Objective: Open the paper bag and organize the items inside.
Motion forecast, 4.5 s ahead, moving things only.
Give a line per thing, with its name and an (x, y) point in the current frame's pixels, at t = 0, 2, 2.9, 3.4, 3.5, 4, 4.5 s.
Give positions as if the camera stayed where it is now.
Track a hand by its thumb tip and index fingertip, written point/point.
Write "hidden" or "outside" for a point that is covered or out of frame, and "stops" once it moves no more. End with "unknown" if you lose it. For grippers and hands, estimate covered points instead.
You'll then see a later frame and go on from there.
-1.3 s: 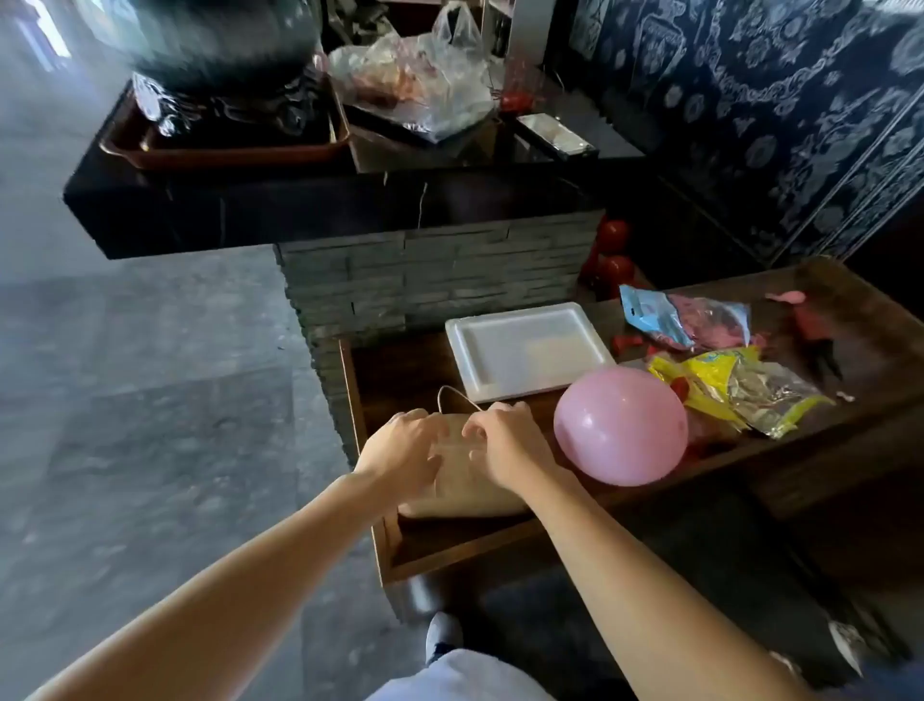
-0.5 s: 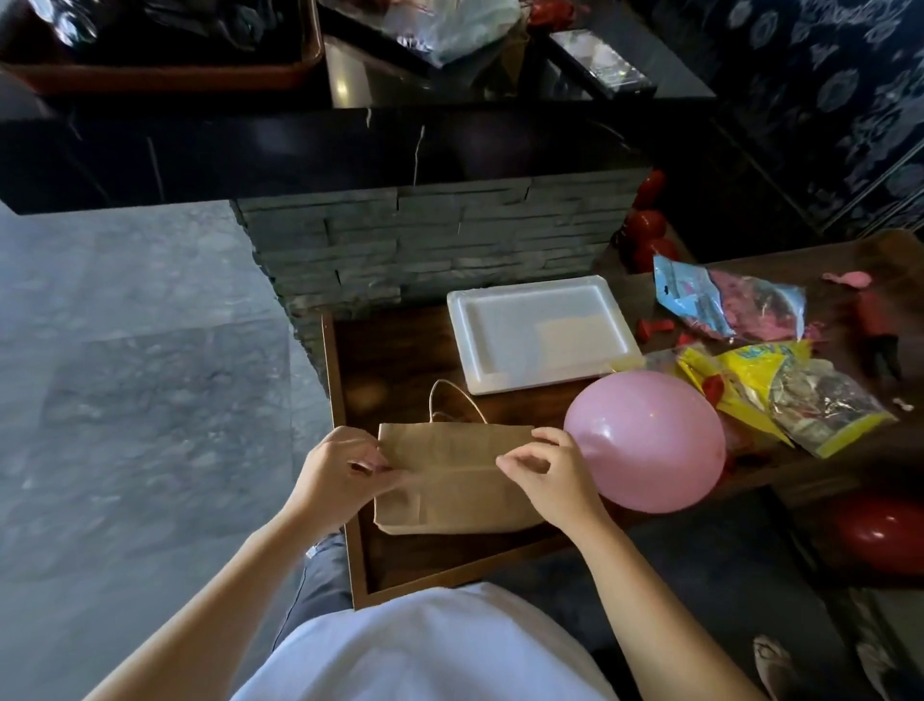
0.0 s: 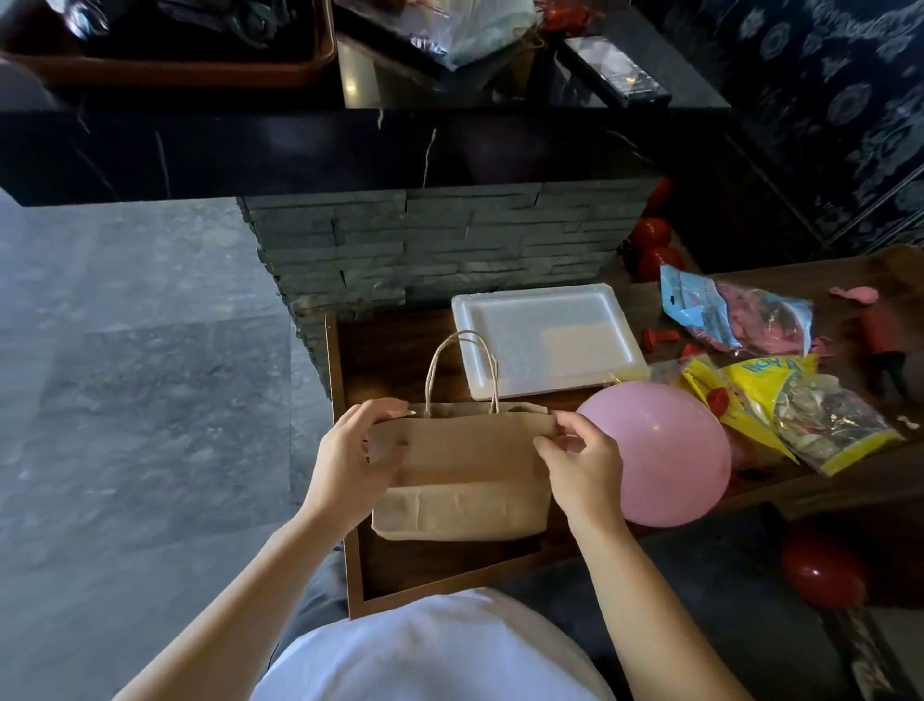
brown paper bag with handles: (462, 471) (474, 486) (452, 493) (472, 520) (471, 519) (472, 524) (476, 525)
small round toothpick container: hidden (491, 478) (494, 487) (495, 491) (494, 491) (487, 501) (487, 498)
left hand: (399, 447)/(406, 406) (399, 591)/(413, 581) (491, 553)/(491, 556) (554, 594)/(526, 564) (552, 594)/(531, 561) (554, 594)/(517, 599) (556, 593)/(531, 586)
right hand: (539, 436)/(545, 412) (520, 459)/(475, 389) (444, 454)/(444, 465) (474, 463)/(475, 459) (473, 462)/(475, 459) (452, 475)/(459, 473) (449, 484)/(453, 470)

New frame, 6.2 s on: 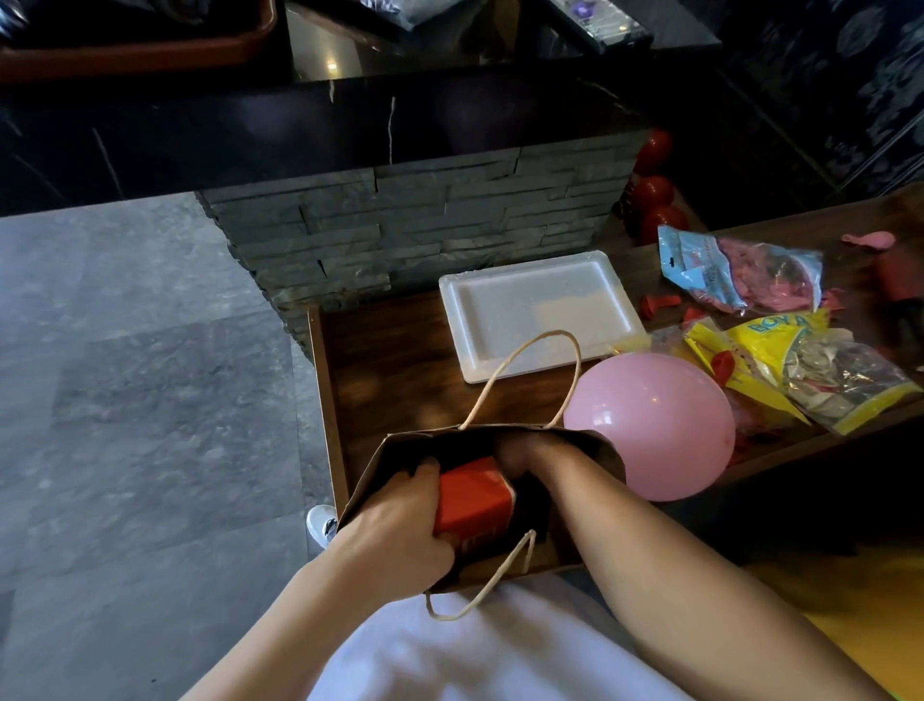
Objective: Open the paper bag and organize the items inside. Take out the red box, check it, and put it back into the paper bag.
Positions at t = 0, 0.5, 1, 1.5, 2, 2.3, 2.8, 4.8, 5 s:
brown paper bag with handles: (476, 506) (479, 519) (481, 516) (478, 515) (478, 519) (468, 523) (463, 518) (481, 477) (481, 477)
red box-shaped tissue pack: (468, 503) (455, 542) (462, 552) (460, 551) (458, 554) (452, 548) (432, 537) (377, 390) (348, 407)
red box-shaped tissue pack: hidden hidden (484, 493) (487, 498) (495, 505) (478, 482) (493, 479) (531, 362) (461, 369)
left hand: (444, 539)/(441, 479) (435, 563)/(449, 498) (434, 570)/(447, 520) (428, 570)/(448, 520) (409, 573)/(438, 517) (400, 567)/(423, 518) (395, 554)/(413, 515) (345, 334)/(378, 342) (340, 320)/(376, 337)

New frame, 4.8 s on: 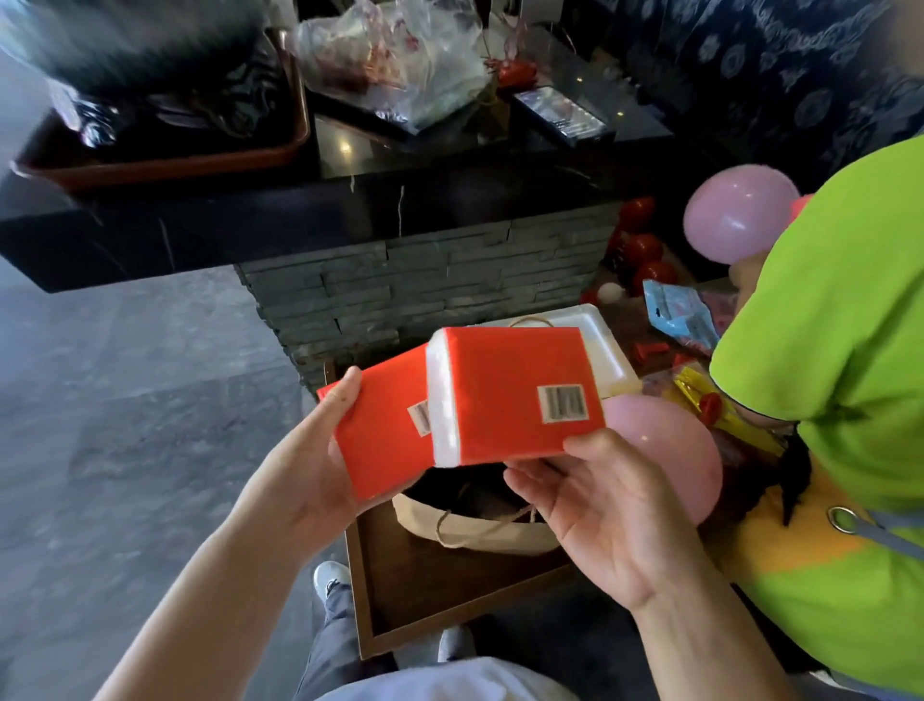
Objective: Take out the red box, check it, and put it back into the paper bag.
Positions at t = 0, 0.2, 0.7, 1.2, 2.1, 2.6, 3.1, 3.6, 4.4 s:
brown paper bag with handles: (476, 509) (476, 509) (476, 509) (476, 509) (476, 509) (476, 509) (476, 509) (476, 509) (483, 476)
red box-shaped tissue pack: (390, 425) (366, 439) (321, 483) (433, 455) (540, 426) (544, 426) (545, 424) (546, 420) hidden
red box-shaped tissue pack: (515, 395) (461, 403) (384, 421) (461, 386) (579, 391) (595, 397) (595, 392) (594, 386) (489, 466)
small round toothpick container: hidden hidden hidden hidden (500, 519) (516, 514) (536, 511) (534, 503) hidden
left hand: (365, 377)/(391, 385) (361, 364)/(389, 380) (331, 417)/(351, 374) (455, 405)/(461, 350) (473, 543)/(465, 553) (523, 536)/(516, 535) (542, 498)/(546, 517) (509, 484)/(508, 483) (385, 457)/(385, 445)
right hand: (554, 446)/(529, 412) (504, 450)/(480, 431) (401, 480)/(396, 458) (469, 372)/(444, 363) (607, 372)/(576, 366) (633, 378)/(596, 370) unknown

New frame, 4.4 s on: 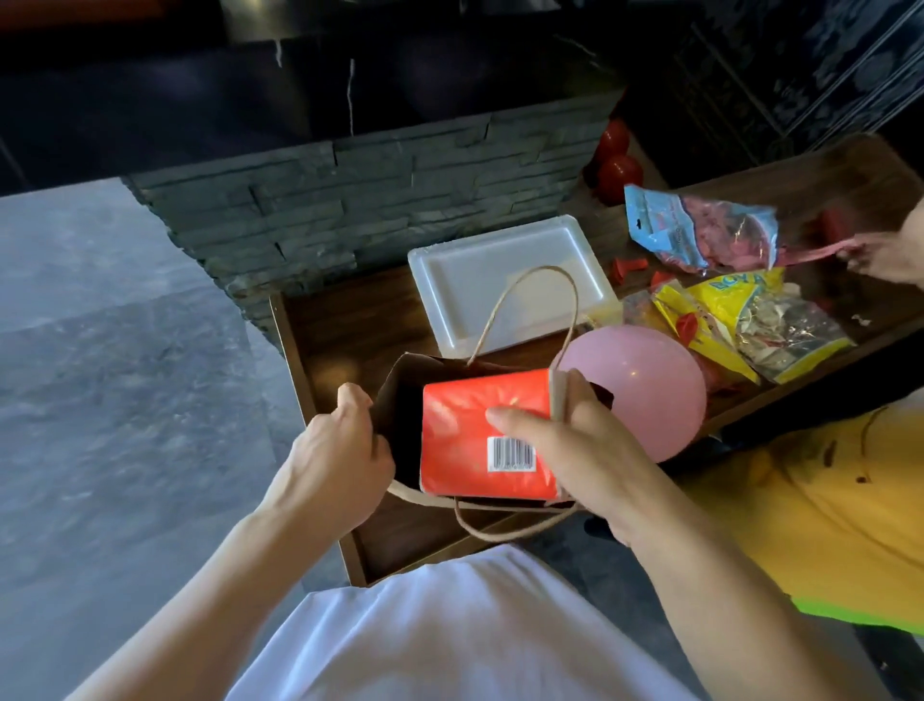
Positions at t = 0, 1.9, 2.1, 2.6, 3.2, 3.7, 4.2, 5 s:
brown paper bag with handles: (476, 434) (470, 421) (464, 428) (466, 427) (473, 436) (472, 436) (441, 474) (449, 476)
red box-shaped tissue pack: (491, 437) (431, 442) (425, 443) (423, 455) (425, 454) (427, 458) (413, 498) (415, 495)
small round toothpick container: hidden (481, 416) (482, 422) (485, 437) (489, 457) (486, 474) stops
left hand: (366, 427)/(366, 416) (347, 428)/(345, 428) (356, 432)/(353, 432) (357, 438)/(355, 436) (357, 447)/(356, 445) (362, 438)/(370, 436) (344, 476)/(348, 472) (330, 592)/(302, 499)
right hand: (487, 411)/(520, 395) (478, 422)/(470, 417) (465, 431)/(450, 402) (451, 418)/(436, 395) (475, 448)/(461, 439) (407, 455)/(421, 437) (386, 493)/(399, 459) (596, 547)/(583, 473)

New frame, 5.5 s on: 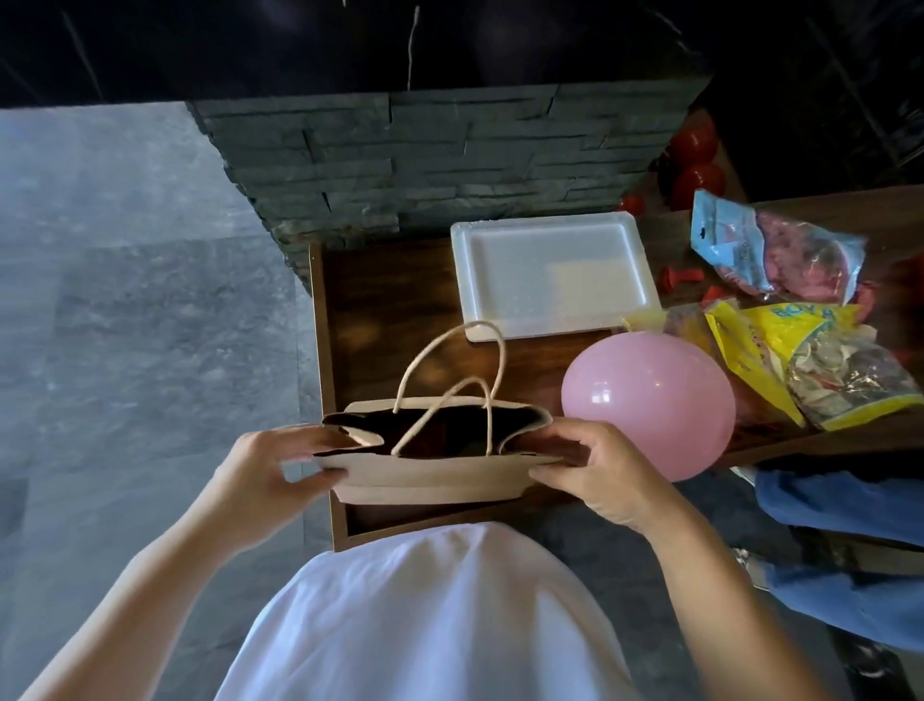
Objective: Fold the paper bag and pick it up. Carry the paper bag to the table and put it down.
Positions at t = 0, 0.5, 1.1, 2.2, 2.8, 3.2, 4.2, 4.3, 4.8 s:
brown paper bag with handles: (436, 451) (431, 461) (429, 457) (435, 436) (426, 439) (127, 593) hidden hidden hidden
left hand: (340, 477)/(363, 442) (364, 418)/(348, 466) (420, 471)/(424, 466) (366, 441)/(383, 429) (357, 442)/(374, 433) outside unknown
right hand: (524, 468)/(511, 426) (504, 420)/(512, 426) (427, 466)/(421, 454) (495, 455)/(489, 445) (497, 438)/(476, 426) (255, 534)/(220, 538) unknown

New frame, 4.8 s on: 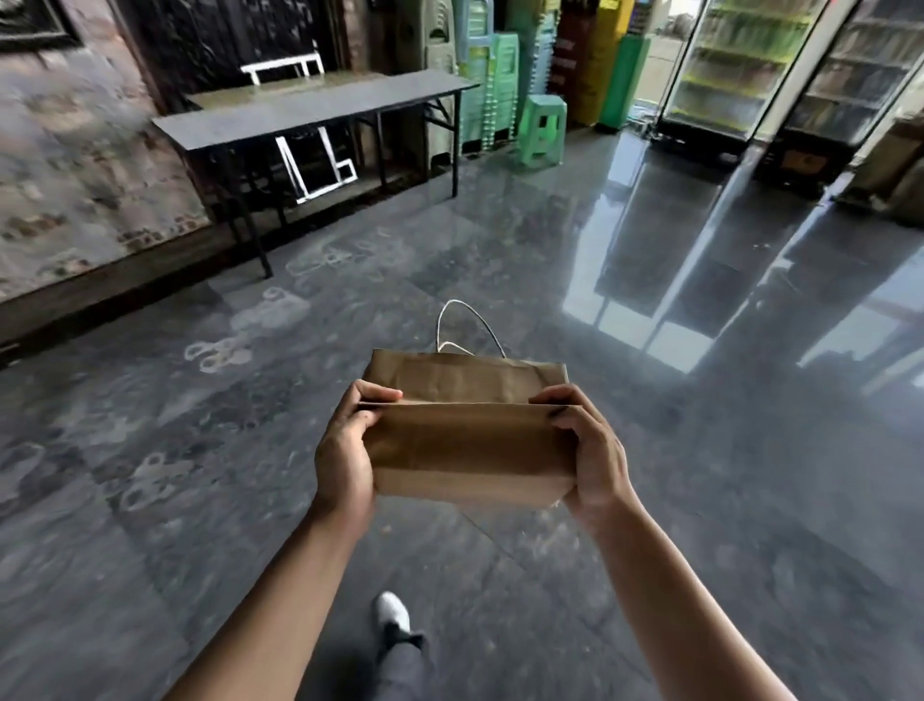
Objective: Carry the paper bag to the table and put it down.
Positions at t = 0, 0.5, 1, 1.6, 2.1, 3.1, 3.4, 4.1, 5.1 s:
brown paper bag with handles: (469, 428) (427, 239) (440, 178) (453, 132) (423, 102) (375, 64) (370, 54) (327, 41) (314, 36)
left hand: (380, 415)/(402, 400) (368, 232)/(382, 222) (395, 173)/(405, 163) (417, 130)/(425, 121) (393, 99)/(399, 93) (350, 60)/(355, 55) (347, 50)/(351, 44) (306, 39)/(310, 33) (296, 33)/(298, 32)
right hand: (547, 425)/(530, 411) (480, 235)/(470, 230) (479, 174)/(471, 171) (484, 129)/(477, 125) (449, 98)/(443, 96) (396, 64)/(390, 57) (389, 55)/(383, 48) (343, 38)/(336, 34) (327, 33)/(320, 31)

